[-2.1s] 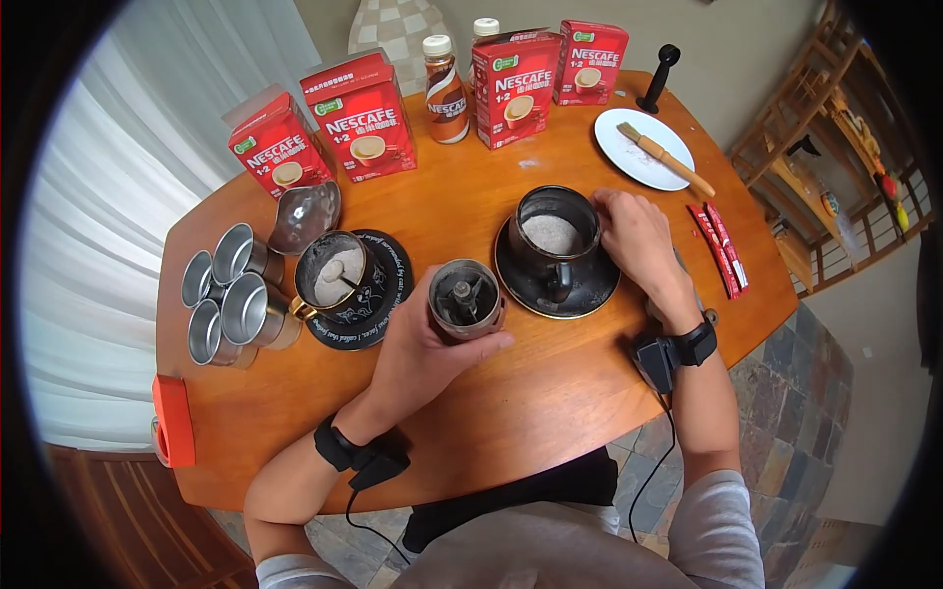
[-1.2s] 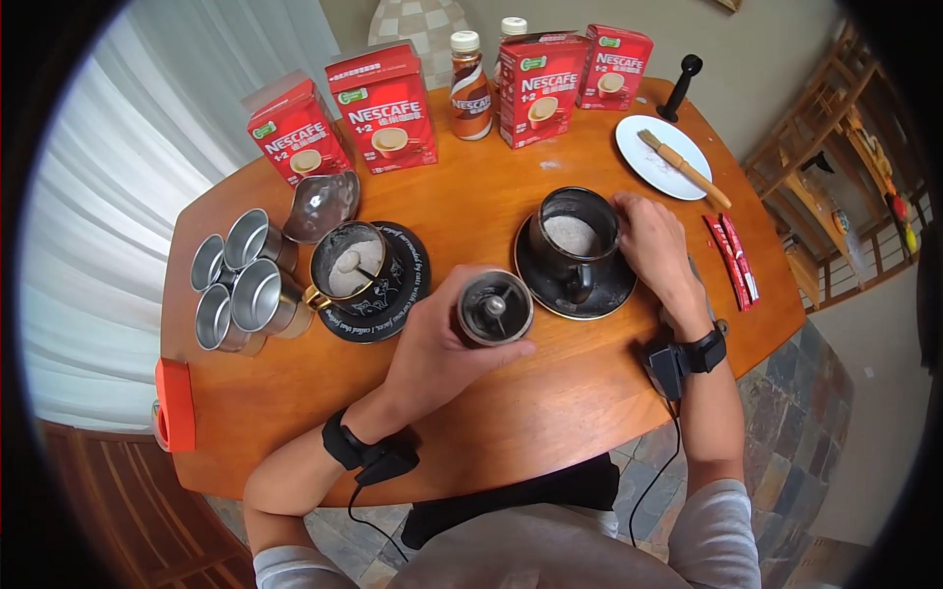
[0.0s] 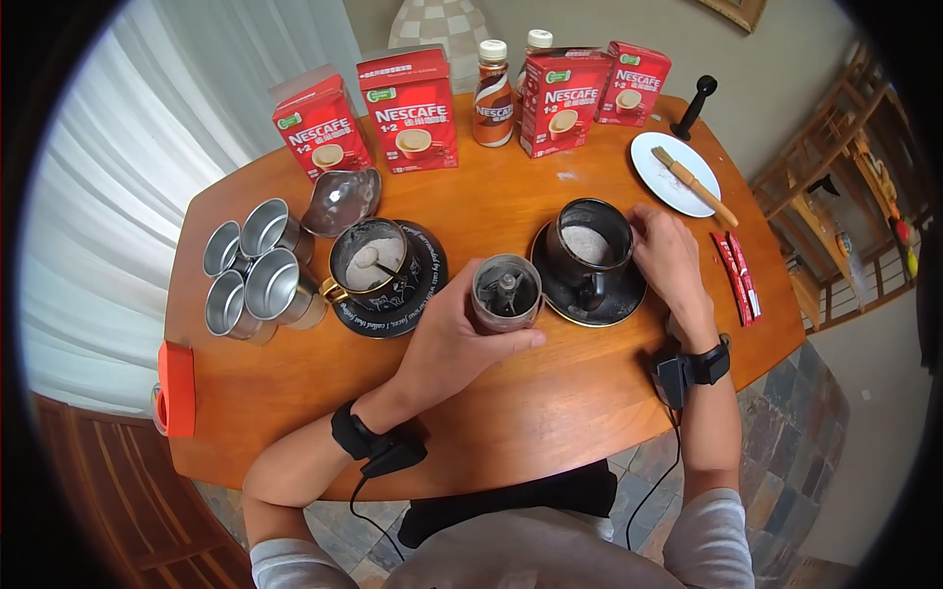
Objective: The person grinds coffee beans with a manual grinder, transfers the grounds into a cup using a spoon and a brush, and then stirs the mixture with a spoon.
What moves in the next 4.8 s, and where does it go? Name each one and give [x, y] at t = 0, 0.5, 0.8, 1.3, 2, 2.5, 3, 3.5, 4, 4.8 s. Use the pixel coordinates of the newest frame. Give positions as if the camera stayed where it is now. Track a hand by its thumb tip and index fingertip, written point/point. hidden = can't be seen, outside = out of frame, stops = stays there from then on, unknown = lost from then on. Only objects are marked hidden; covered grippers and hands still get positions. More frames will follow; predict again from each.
steel manual coffee grinder: [505, 293] [515, 289] [518, 288] [506, 288] [513, 288] [512, 290] [440, 346] [456, 350] stops
left hand: [540, 339]/[519, 282] [539, 341]/[520, 275] [538, 339]/[521, 275] [540, 338]/[524, 284] [541, 338]/[521, 276] [538, 348]/[521, 282] [472, 391]/[458, 331] [463, 390]/[455, 320] stops
right hand: [628, 222]/[630, 221] [657, 193]/[654, 203] [683, 252]/[677, 258] [744, 319]/[733, 318] [694, 332]/[696, 330] [623, 275]/[614, 273] [413, 245]/[459, 255] [379, 271]/[435, 291] [366, 293]/[411, 313] [374, 287]/[417, 290]

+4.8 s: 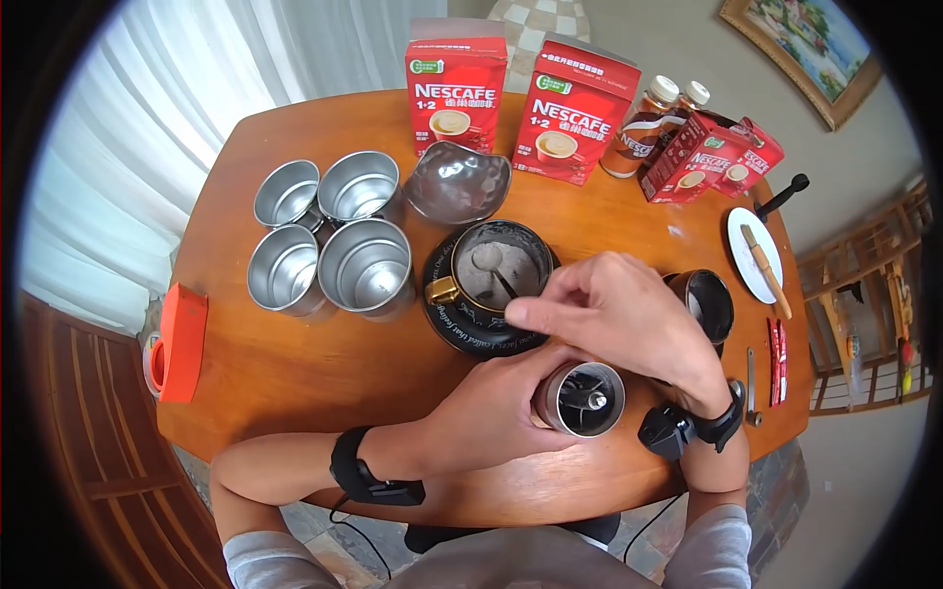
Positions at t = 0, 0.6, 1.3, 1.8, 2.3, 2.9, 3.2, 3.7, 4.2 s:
gold spoon with black handle: [501, 280] [502, 259] [517, 245] [515, 270] [509, 268] [524, 261] [531, 248] [516, 247] [549, 265]
right hand: [524, 314]/[558, 324] [528, 251]/[532, 246] [547, 261]/[542, 250] [540, 288]/[537, 276] [540, 290]/[536, 276] [539, 274]/[545, 269] [543, 238]/[542, 242] [534, 251]/[525, 251] [559, 251]/[559, 251]

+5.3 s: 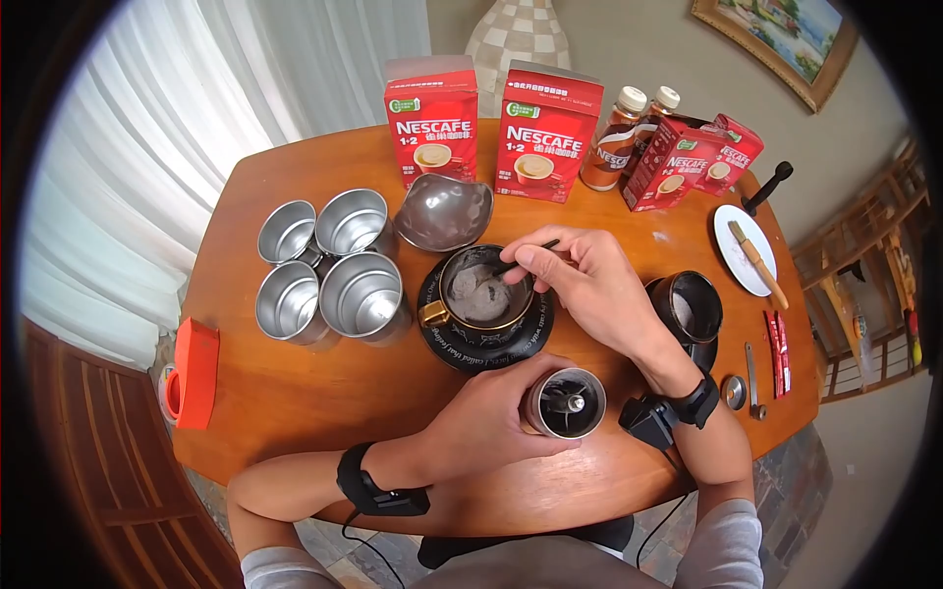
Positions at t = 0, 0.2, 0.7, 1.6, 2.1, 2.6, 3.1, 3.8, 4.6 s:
gold spoon with black handle: [505, 268] [509, 268] [521, 273] [512, 279] [511, 284] [505, 291] [519, 276] [505, 289] [530, 260]
right hand: [520, 252]/[507, 258] [528, 248]/[514, 255] [540, 256]/[529, 257] [528, 264]/[513, 268] [529, 274]/[519, 273] [520, 280]/[510, 278] [534, 265]/[521, 263] [523, 276]/[507, 279] [562, 236]/[541, 243]

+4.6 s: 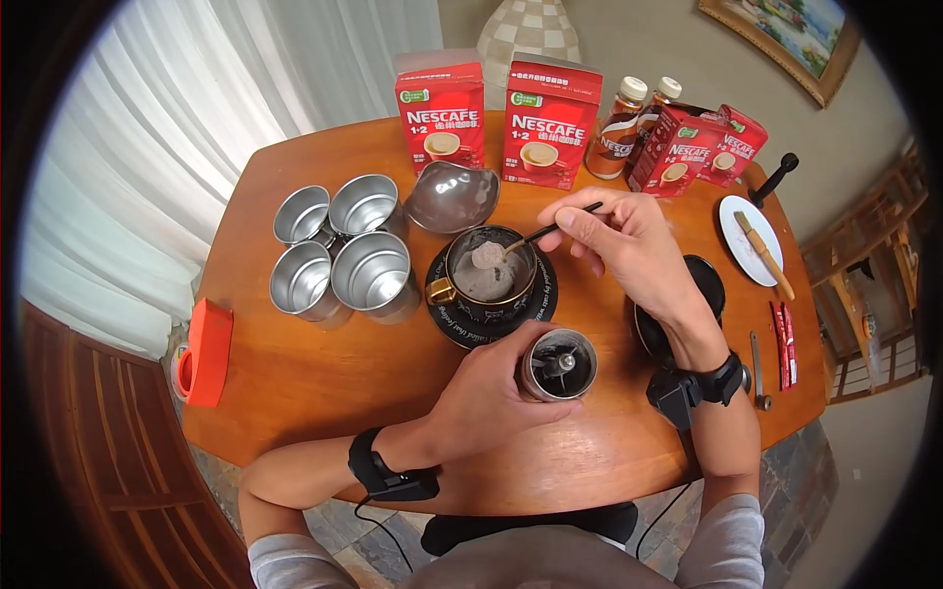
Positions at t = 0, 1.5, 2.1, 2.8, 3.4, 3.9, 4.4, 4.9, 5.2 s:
gold spoon with black handle: [530, 237] [625, 323] [632, 333] [625, 354] [646, 378] [635, 360] [630, 380] [631, 387] [623, 360]
right hand: [561, 214]/[541, 221] [691, 313]/[668, 304] [691, 346]/[676, 323] [675, 393]/[666, 362] [678, 433]/[680, 409] [674, 410]/[679, 380] [669, 437]/[673, 410] [668, 442]/[671, 419] [673, 415]/[669, 385]

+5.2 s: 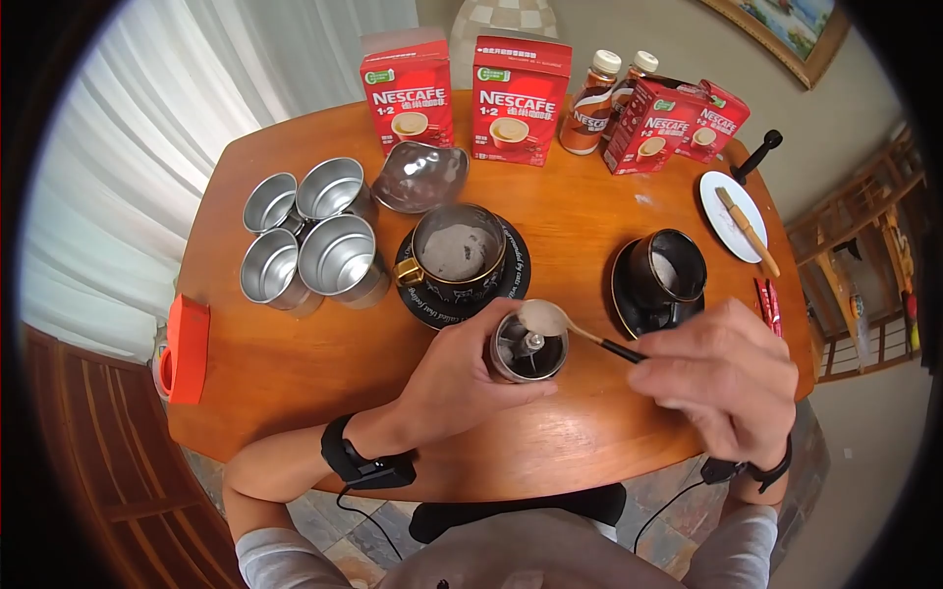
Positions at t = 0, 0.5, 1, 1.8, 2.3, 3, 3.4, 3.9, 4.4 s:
steel manual coffee grinder: [528, 346] [534, 345] [535, 343] [526, 343] [518, 344] [567, 301] stops
gold spoon with black handle: [595, 339] [592, 298] [610, 318] [483, 253] [471, 259] stops
wooden-handled brush: [747, 230] [747, 230] [747, 230] [747, 230] [750, 223] [756, 207] [732, 259] [680, 259] [678, 265]
left hand: [552, 392]/[539, 322] [549, 393]/[537, 318] [550, 391]/[536, 323] [549, 388]/[534, 326] [552, 389]/[540, 336] [598, 352]/[585, 300] [599, 351]/[585, 297] [596, 351]/[582, 292] [594, 351]/[580, 290]
right hand: [650, 396]/[644, 365] [656, 346]/[647, 313] [657, 380]/[659, 344] [527, 267]/[525, 251] [751, 224]/[764, 223] [759, 227]/[765, 232] [753, 281]/[755, 250] [729, 268]/[720, 226] [734, 259]/[722, 213]

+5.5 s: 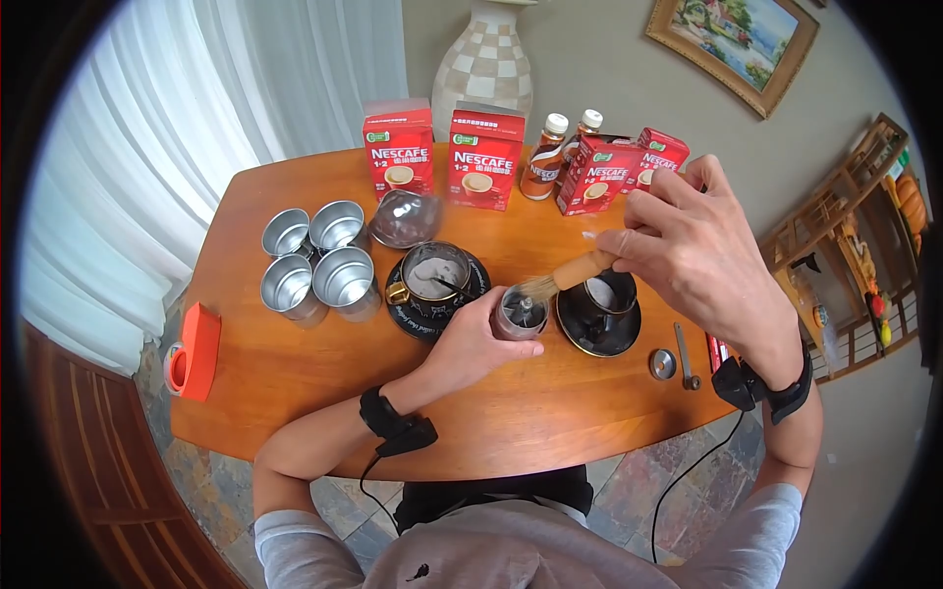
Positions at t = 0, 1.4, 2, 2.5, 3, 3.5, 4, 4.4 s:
wooden-handled brush: [582, 268] [704, 219] [683, 251] stops
round metal grinder lid: [662, 364] [662, 364] [662, 364] [662, 364] [653, 367] [671, 348] [582, 317] [535, 315]
right hand: [630, 262]/[621, 250] [713, 240]/[715, 236] [708, 297]/[711, 295] [648, 380]/[676, 345] [644, 381]/[666, 355] [658, 362]/[681, 335] [579, 343]/[584, 286] [546, 346]/[537, 284]

